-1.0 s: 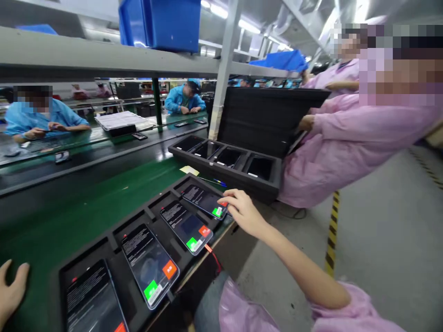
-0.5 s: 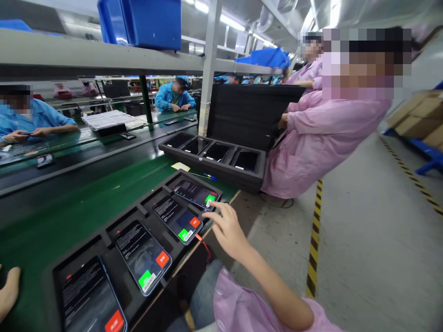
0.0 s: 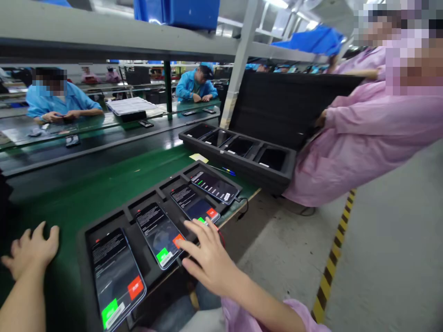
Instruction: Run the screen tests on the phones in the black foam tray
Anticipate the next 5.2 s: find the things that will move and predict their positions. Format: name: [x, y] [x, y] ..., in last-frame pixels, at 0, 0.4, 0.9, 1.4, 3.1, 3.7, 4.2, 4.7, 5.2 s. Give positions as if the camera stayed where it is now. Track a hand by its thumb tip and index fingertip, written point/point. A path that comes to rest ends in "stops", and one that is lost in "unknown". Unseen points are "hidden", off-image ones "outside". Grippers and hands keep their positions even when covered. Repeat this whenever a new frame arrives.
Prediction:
right hand: [184, 258]/[177, 241] [135, 310]/[131, 285] [118, 280]/[116, 272] [109, 263]/[109, 258] [214, 179]/[208, 181] [228, 199]/[222, 200] [179, 261]/[178, 240] outside/[111, 322] [126, 274]/[112, 281]

